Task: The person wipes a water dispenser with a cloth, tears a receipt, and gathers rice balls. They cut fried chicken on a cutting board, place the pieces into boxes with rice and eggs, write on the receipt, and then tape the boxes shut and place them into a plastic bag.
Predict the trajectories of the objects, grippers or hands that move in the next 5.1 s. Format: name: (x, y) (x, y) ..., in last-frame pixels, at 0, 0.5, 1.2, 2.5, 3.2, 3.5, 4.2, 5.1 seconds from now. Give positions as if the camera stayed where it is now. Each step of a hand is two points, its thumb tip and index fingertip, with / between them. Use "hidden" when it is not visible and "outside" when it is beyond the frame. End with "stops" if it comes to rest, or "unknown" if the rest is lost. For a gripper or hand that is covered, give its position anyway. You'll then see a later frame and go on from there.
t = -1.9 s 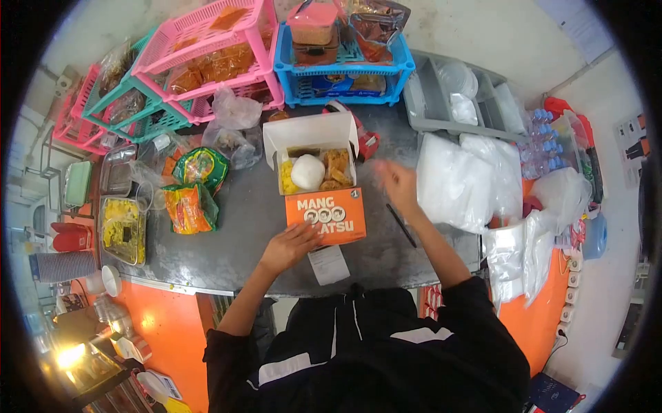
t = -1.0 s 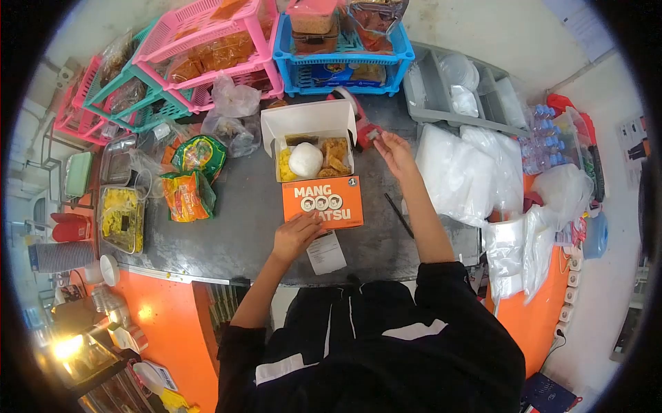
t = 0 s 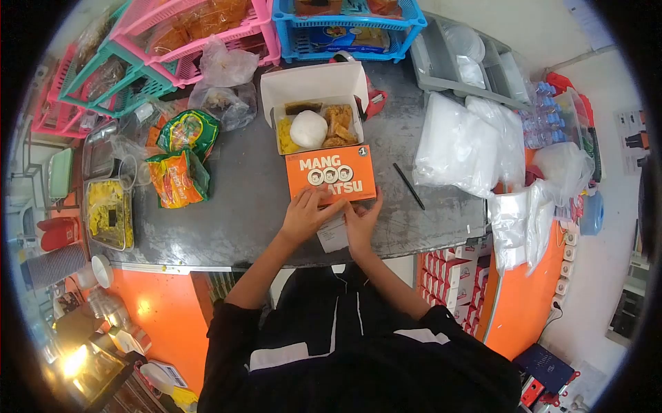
orange Mang Katsu food box: (331, 174) (355, 196) stops
orange Mang Katsu box with rice and chicken: (317, 122) (319, 123) (336, 172) (341, 179) (334, 162) (333, 162) (335, 167) (336, 168)
left hand: (326, 210)/(337, 198) (284, 141)/(279, 142) (284, 173)/(281, 170) (312, 213)/(302, 172) (329, 198)/(340, 187) (339, 195)/(338, 188) (345, 200)/(341, 195) (313, 248)/(310, 241)
right hand: (345, 202)/(374, 189) (366, 132)/(370, 129) (388, 164)/(391, 166) (375, 212)/(367, 175) (392, 119)/(384, 113) (374, 90)/(372, 94) (393, 181)/(393, 173) (337, 232)/(349, 231)

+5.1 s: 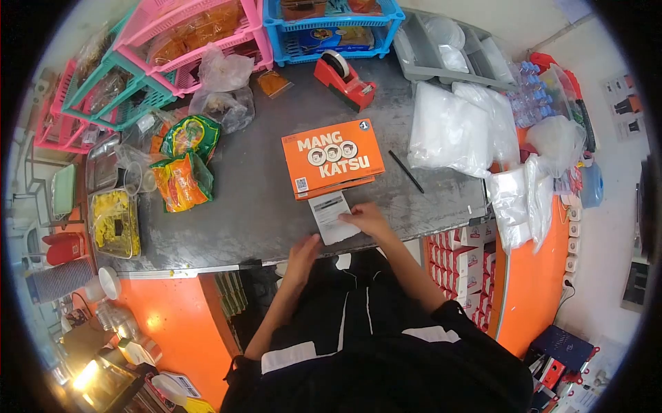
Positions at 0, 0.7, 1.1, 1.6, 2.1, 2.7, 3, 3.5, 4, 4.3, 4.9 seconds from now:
white paper receipt: (334, 217) (314, 159) (312, 155) (310, 155) (309, 155) (313, 158) (305, 167) (308, 162) stops
clear plastic bag: hidden hidden hidden hidden hidden hidden hidden (452, 133) (518, 107) (543, 160) (383, 270)
left hand: (318, 236)/(315, 232) (314, 163)/(300, 147) (324, 167)/(305, 149) (321, 166)/(301, 147) (321, 165)/(301, 148) (304, 176)/(293, 150) (296, 178)/(284, 165) (440, 159)/(441, 139) (455, 154)/(446, 117) (514, 168)/(508, 113) (338, 269)/(379, 236)
right hand: (341, 220)/(352, 219) (363, 86)/(365, 85) (371, 100)/(371, 104) (370, 101)/(370, 106) (298, 111)/(305, 109) (329, 117)/(334, 105) (373, 144)/(372, 140) (449, 150)/(449, 137) (538, 94)/(538, 87) (527, 173)/(528, 172) (454, 233)/(431, 177)

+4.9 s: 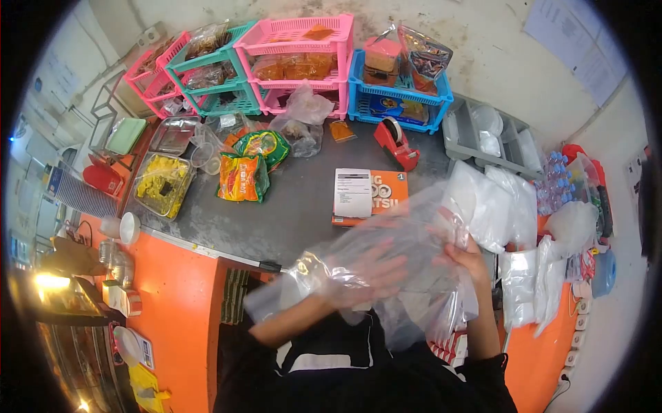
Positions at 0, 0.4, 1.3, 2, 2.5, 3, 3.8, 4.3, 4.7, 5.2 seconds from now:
clear plastic bag: (388, 268) (379, 282) (390, 268) (362, 263) (361, 268) (367, 265) (380, 260) (382, 257) (392, 254) (382, 258)
left hand: (355, 248)/(392, 242) (347, 288)/(358, 280) (334, 257)/(326, 262) (328, 260)/(327, 248) (340, 266)/(346, 257) (371, 280)/(359, 252) (342, 291)/(346, 283) (340, 280)/(342, 259) (343, 271)/(344, 247) (334, 271)/(340, 258)
right hand: (451, 246)/(442, 211) (429, 271)/(430, 251) (455, 273)/(458, 267) (349, 287)/(358, 268) (380, 281)/(384, 256) (464, 196)/(460, 193) (505, 138)/(505, 138) (530, 196)/(530, 188) (470, 165)/(471, 162) (502, 139)/(504, 141)

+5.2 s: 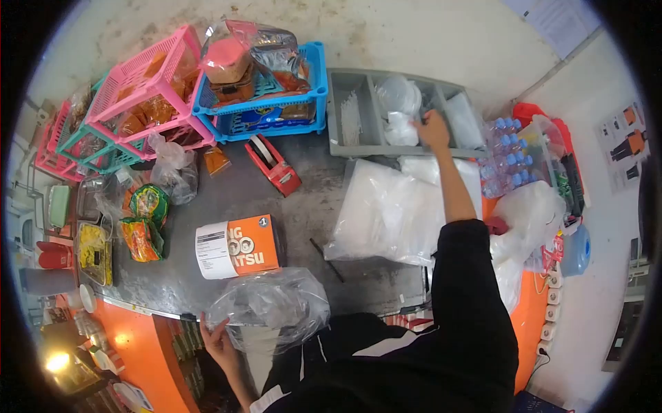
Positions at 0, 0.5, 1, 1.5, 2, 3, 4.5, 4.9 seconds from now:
orange Mang Katsu food box: (279, 248) (279, 248) (279, 248) (279, 248) (255, 319) hidden hidden hidden
orange Mang Katsu box with rice and chicken: (238, 247) (238, 247) (238, 247) (238, 246) (237, 326) (248, 311) (251, 305) (251, 305)
white paper receipt: (215, 251) (215, 251) (215, 251) (215, 251) (215, 331) (224, 312) (220, 305) (220, 305)
clear plastic bag: (269, 309) (270, 311) (268, 314) (253, 320) (240, 314) (215, 300) (268, 324) (255, 310)
left hand: (222, 332)/(223, 320) (225, 339)/(224, 328) (230, 336)/(215, 320) (189, 264)/(181, 253) (206, 336)/(199, 309) (193, 329)/(186, 310) (231, 338)/(236, 317) (237, 314)/(235, 308)
right hand: (421, 118)/(424, 120) (412, 125)/(416, 117) (407, 233)/(416, 218) (269, 229)/(277, 222) (264, 312)/(268, 295) (234, 338)/(219, 321) (271, 341)/(268, 303) (255, 313)/(256, 297)

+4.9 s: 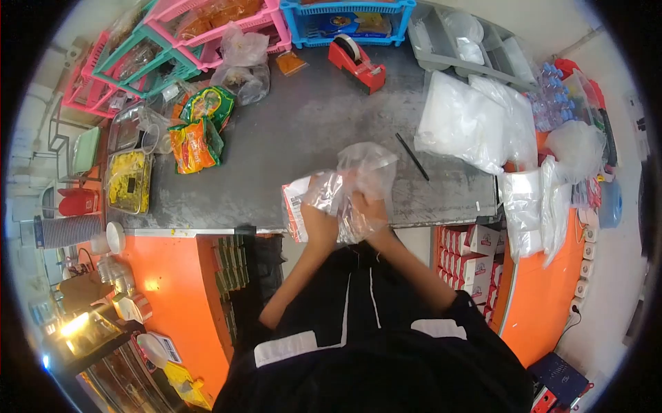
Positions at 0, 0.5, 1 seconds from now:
clear plastic bag: (350, 194) (350, 198) (322, 207)
left hand: (336, 191)/(333, 184) (363, 235)/(368, 212) (347, 221)/(354, 180)
right hand: (349, 198)/(350, 180) (336, 228)/(334, 207) (304, 217)/(289, 183)

